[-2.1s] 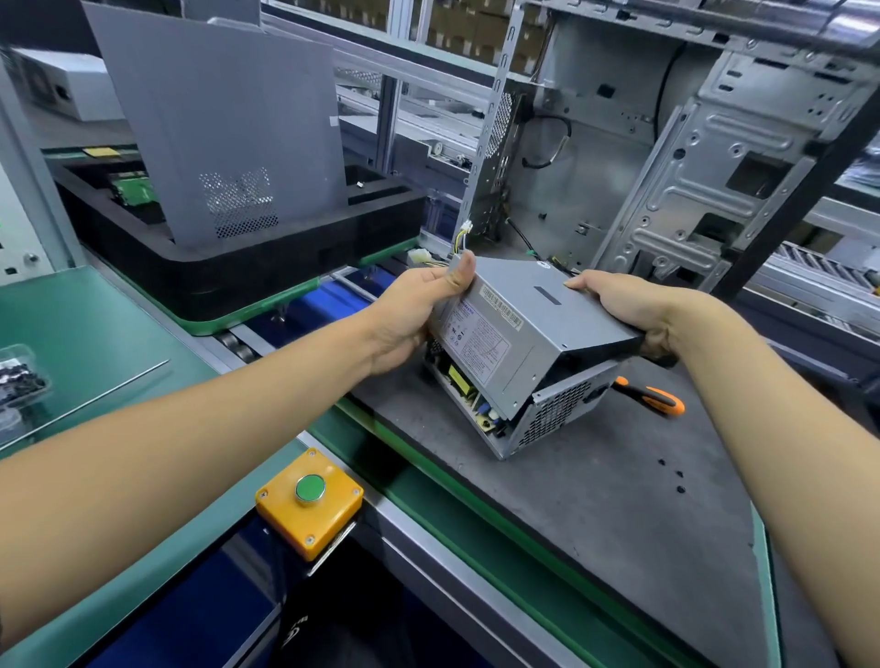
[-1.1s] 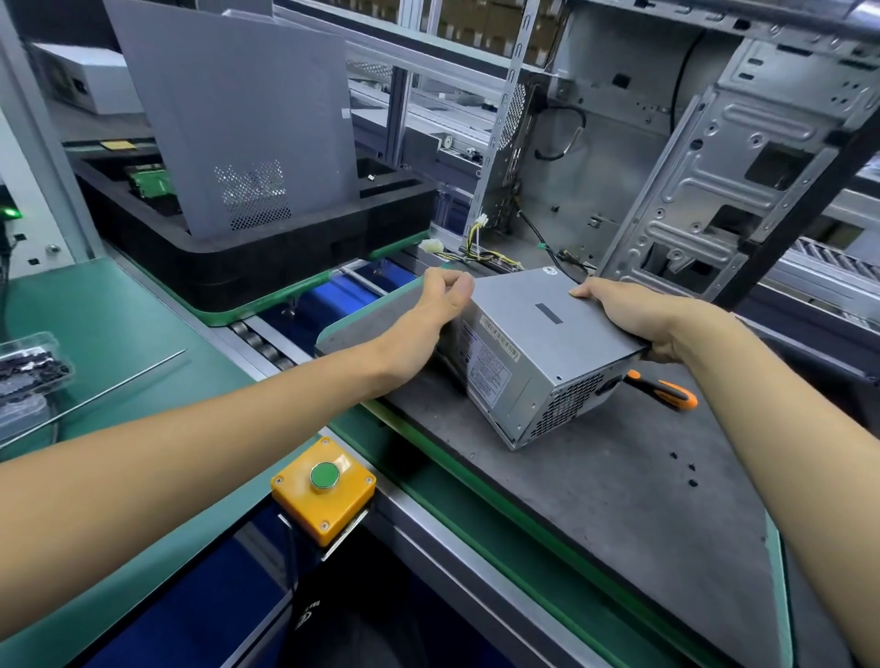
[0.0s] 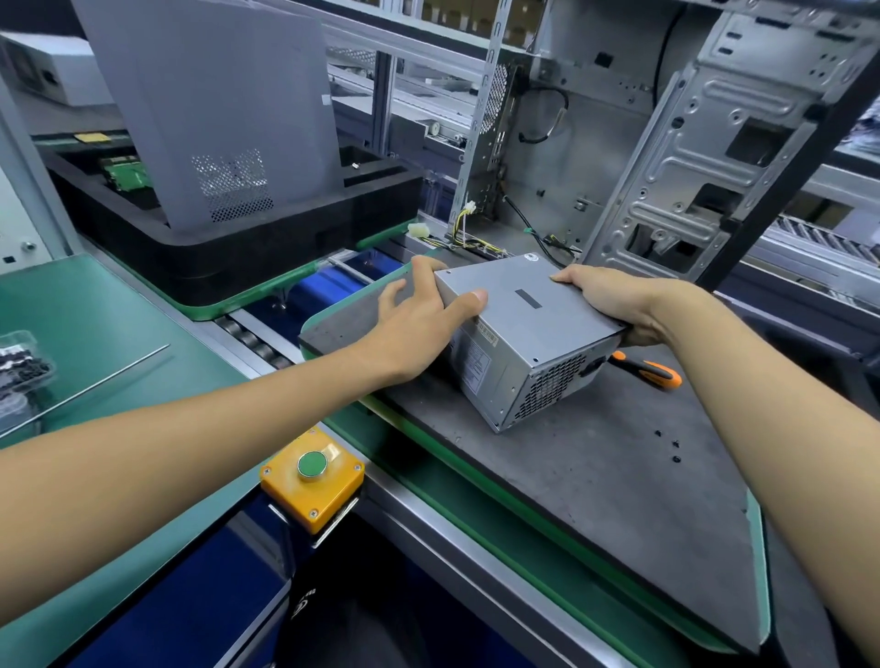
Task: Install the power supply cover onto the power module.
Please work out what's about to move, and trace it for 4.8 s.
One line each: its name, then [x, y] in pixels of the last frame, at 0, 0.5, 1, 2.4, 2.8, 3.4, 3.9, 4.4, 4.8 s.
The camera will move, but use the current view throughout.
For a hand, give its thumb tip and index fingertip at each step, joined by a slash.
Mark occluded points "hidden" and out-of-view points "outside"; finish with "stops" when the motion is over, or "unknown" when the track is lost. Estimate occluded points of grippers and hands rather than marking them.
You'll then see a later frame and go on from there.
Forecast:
grey metal power supply cover: [517, 317] [518, 317] [519, 318] [516, 319] [517, 316] [516, 316] [503, 323] [518, 319] [535, 308]
power supply module with cables: [533, 377] [533, 377] [533, 377] [531, 368] [529, 363] [530, 362] [517, 356] [523, 351] [513, 303]
right hand: [554, 277]/[546, 308] [553, 275]/[546, 309] [546, 278]/[544, 314] [546, 278]/[543, 317] [541, 279]/[544, 321] [536, 288]/[538, 328] [484, 273]/[464, 242] [493, 268]/[483, 252] [549, 281]/[565, 206]

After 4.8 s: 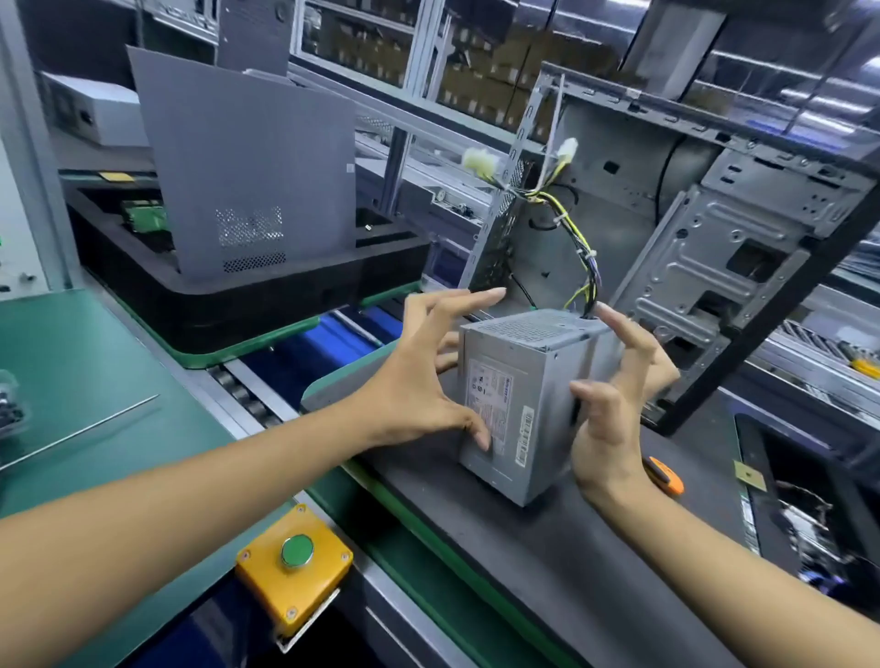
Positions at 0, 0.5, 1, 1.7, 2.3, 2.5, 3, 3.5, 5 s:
grey metal power supply cover: [553, 406] [539, 435] [538, 448] [537, 451] [540, 443] [548, 444] [555, 450] [558, 436] [539, 399]
power supply module with cables: [532, 399] [537, 414] [536, 424] [537, 430] [555, 427] [561, 428] [571, 431] [570, 423] [534, 441]
left hand: [502, 449]/[505, 302] [511, 367]/[503, 327] [511, 363]/[519, 331] [517, 383]/[526, 333] [541, 386]/[544, 352] [549, 394]/[554, 358] [554, 385]/[559, 356] [569, 421]/[552, 343] [518, 348]/[523, 400]
right hand: [570, 382]/[586, 308] [537, 363]/[536, 332] [552, 386]/[535, 346] [553, 400]/[540, 341] [540, 451]/[592, 343] [543, 457]/[608, 350] [563, 475]/[610, 361] [556, 440]/[614, 346] [612, 399]/[587, 432]

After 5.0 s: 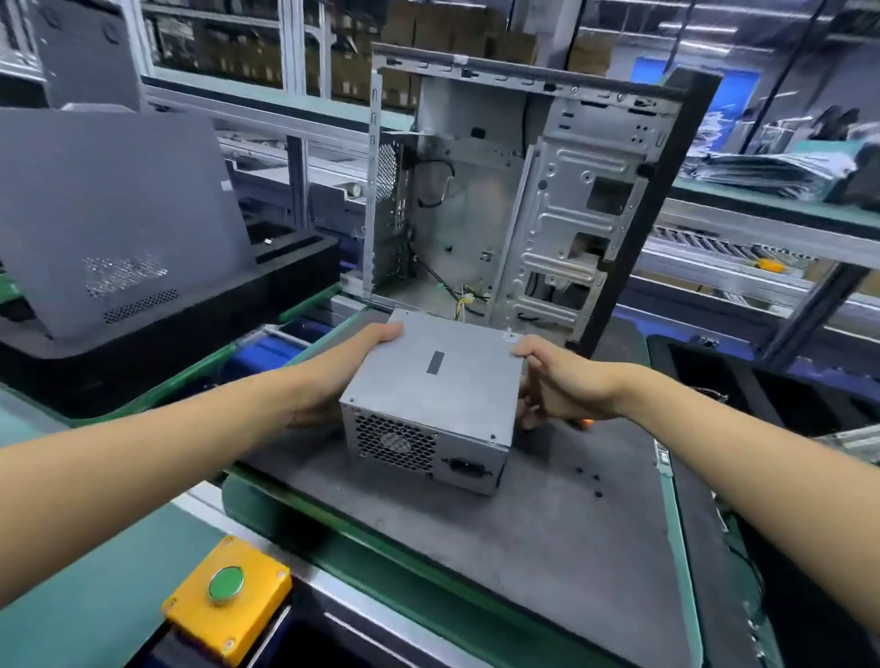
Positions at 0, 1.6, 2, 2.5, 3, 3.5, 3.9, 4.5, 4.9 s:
grey metal power supply cover: [437, 372] [381, 302] [357, 314] [347, 311] stops
power supply module with cables: [432, 413] [379, 356] [369, 359] stops
left hand: [405, 329]/[420, 377] [385, 290]/[430, 281] [442, 310]/[435, 272] [428, 290]/[433, 268] [418, 287]/[436, 262] [416, 287]/[438, 260] [426, 292]/[450, 259] [409, 283]/[428, 238] [418, 276]/[434, 249]
right hand: [506, 354]/[491, 390] [473, 304]/[468, 308] [451, 287]/[454, 291] [438, 279]/[434, 285] [430, 282]/[417, 282] [422, 286]/[412, 280] [426, 274]/[398, 278] [421, 272]/[396, 281] [427, 263]/[401, 280]

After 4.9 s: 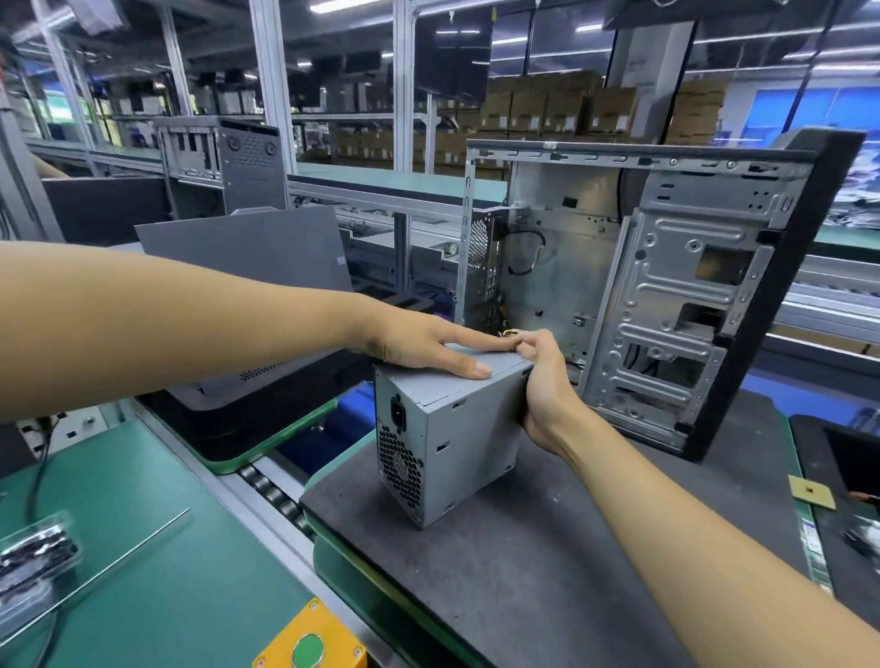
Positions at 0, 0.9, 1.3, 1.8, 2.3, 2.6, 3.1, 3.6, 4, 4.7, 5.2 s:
grey metal power supply cover: [437, 381] [440, 398] [434, 386] [438, 392] [443, 392] [445, 392] [472, 368] [440, 385] [437, 391] [442, 384] [459, 373]
left hand: [505, 357]/[522, 326] [520, 373]/[511, 355] [500, 352]/[516, 335] [510, 354]/[519, 349] [511, 351]/[516, 344] [507, 359]/[510, 337] [508, 375]/[496, 342] [516, 372]/[535, 355] [523, 374]/[525, 361] [514, 375]/[519, 360] [482, 375]/[478, 314]
right hand: [516, 338]/[488, 355] [508, 342]/[485, 359] [513, 361]/[480, 353] [512, 344]/[473, 362] [521, 348]/[484, 352] [508, 333]/[476, 344] [499, 338]/[499, 353] [496, 333]/[496, 346] [498, 347]/[501, 351] [527, 342]/[475, 357] [504, 382]/[491, 372]

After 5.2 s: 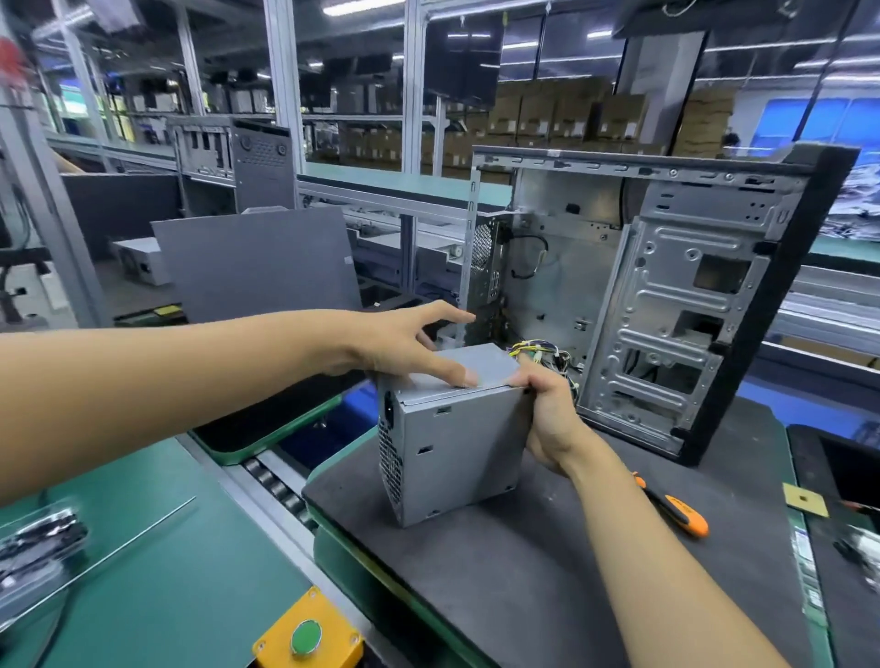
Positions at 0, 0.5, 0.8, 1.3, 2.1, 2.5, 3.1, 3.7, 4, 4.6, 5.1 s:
grey metal power supply cover: [461, 372] [456, 369] [453, 371] [455, 373] [458, 374] [455, 374] [445, 386] [475, 387] [475, 389] [475, 385] [502, 388]
left hand: [483, 374]/[480, 316] [447, 383]/[429, 362] [446, 389]/[441, 360] [436, 392]/[441, 335] [432, 389]/[447, 380] [456, 443]/[444, 381] [457, 430]/[443, 392] [471, 406]/[434, 396] [473, 401]/[426, 400] [484, 408]/[447, 379] [523, 403]/[534, 354]
right hand: [504, 382]/[493, 372] [503, 378]/[505, 376] [505, 385]/[491, 363] [505, 382]/[494, 358] [506, 382]/[489, 355] [505, 376]/[487, 374] [454, 346]/[456, 359] [430, 342]/[429, 353] [433, 341]/[425, 355] [460, 335]/[463, 357] [454, 348]/[440, 343]

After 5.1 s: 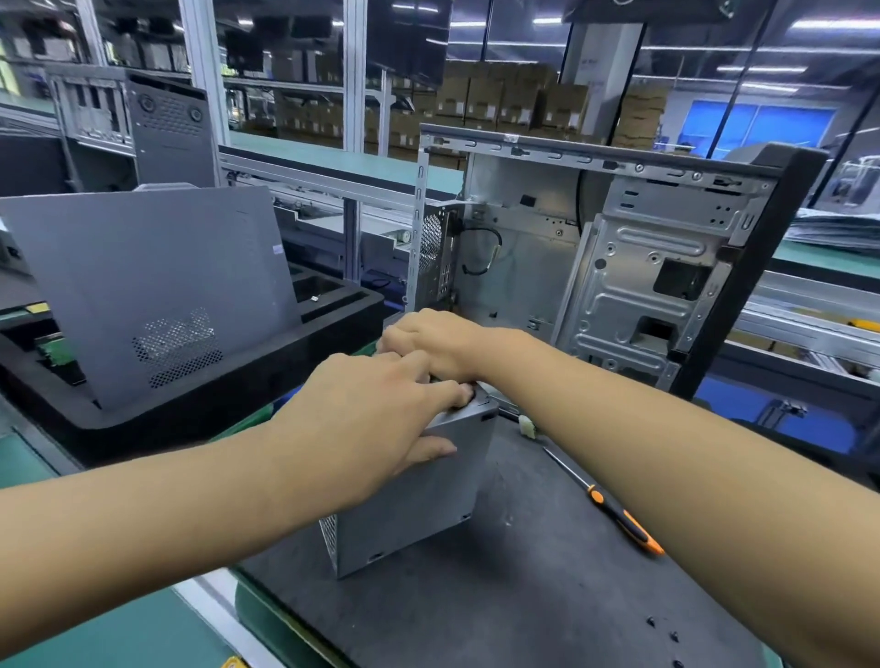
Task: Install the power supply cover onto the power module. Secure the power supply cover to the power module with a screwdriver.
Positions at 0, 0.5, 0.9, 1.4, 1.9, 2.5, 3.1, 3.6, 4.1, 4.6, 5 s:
grey metal power supply cover: [454, 409] [460, 411] [429, 410] [429, 400] [442, 399] [406, 404] [400, 422] [460, 490] [489, 508] stops
power supply module with cables: [410, 482] [413, 487] [410, 478] [400, 471] [401, 474] [401, 472] [408, 469] [474, 528] [487, 603] stops
orange and black screwdriver: [623, 518] [623, 518] [623, 518] [623, 518] [623, 518] [623, 518] [623, 518] [623, 518] [643, 522] [658, 495] [719, 482]
left hand: [479, 436]/[491, 375] [463, 444]/[439, 408] [450, 448]/[419, 390] [438, 449]/[433, 374] [462, 440]/[483, 374] [414, 462]/[434, 377] [376, 522]/[355, 372] [432, 603]/[496, 505] outside/[637, 626] [651, 616]/[674, 634] [691, 661]/[694, 657]
right hand: [399, 360]/[384, 352] [394, 359]/[393, 362] [395, 358]/[403, 378] [488, 446]/[441, 372] [488, 439]/[464, 379] [483, 433]/[440, 372] [494, 451]/[442, 367] [599, 473]/[572, 418] [620, 486]/[634, 451] [663, 488]/[692, 497] [741, 469]/[759, 468]

